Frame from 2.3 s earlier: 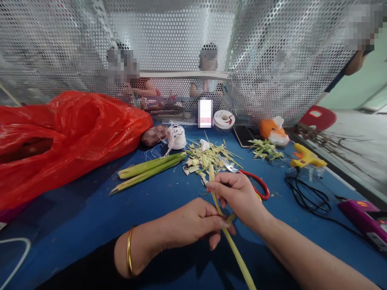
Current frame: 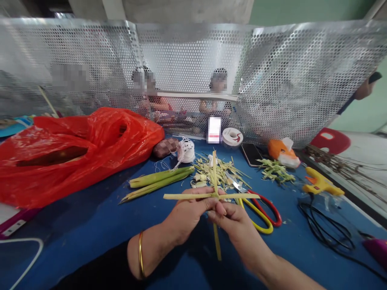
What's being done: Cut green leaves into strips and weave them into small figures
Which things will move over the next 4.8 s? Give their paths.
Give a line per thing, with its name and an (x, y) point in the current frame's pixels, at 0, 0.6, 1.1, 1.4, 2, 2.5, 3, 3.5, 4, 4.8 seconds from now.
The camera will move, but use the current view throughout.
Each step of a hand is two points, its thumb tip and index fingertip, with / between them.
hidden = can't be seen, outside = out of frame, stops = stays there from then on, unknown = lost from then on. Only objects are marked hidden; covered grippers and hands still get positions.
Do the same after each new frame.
woven green leaf strip cross: (216, 196) (215, 190) (208, 190) (208, 194) (211, 198) (211, 203) (218, 214) (221, 226) (218, 209) (215, 193)
left hand: (226, 201)/(225, 216) (221, 196)/(222, 187) (217, 194)/(215, 190) (222, 198)/(218, 197) (220, 203)/(215, 201) (217, 194)/(220, 207) (227, 211)/(225, 223) (230, 220)/(232, 237) (223, 199)/(226, 212) (223, 197)/(226, 195)
right hand: (204, 214)/(214, 224) (209, 202)/(209, 215) (228, 186)/(232, 177) (214, 204)/(214, 218) (215, 212)/(220, 233) (223, 187)/(221, 198) (223, 190)/(223, 199) (215, 200)/(218, 212) (232, 185)/(227, 190) (209, 204)/(209, 219)

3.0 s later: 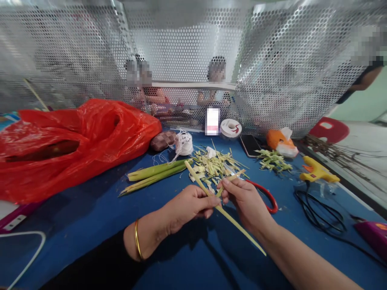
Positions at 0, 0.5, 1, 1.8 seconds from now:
woven green leaf strip cross: (215, 203) (218, 214) (215, 198) (212, 184)
left hand: (224, 200)/(222, 212) (227, 208)/(229, 224) (220, 189)/(224, 201) (220, 187)/(223, 185)
right hand: (220, 180)/(220, 189) (212, 190)/(215, 202) (229, 175)/(224, 180) (206, 194)/(206, 208)

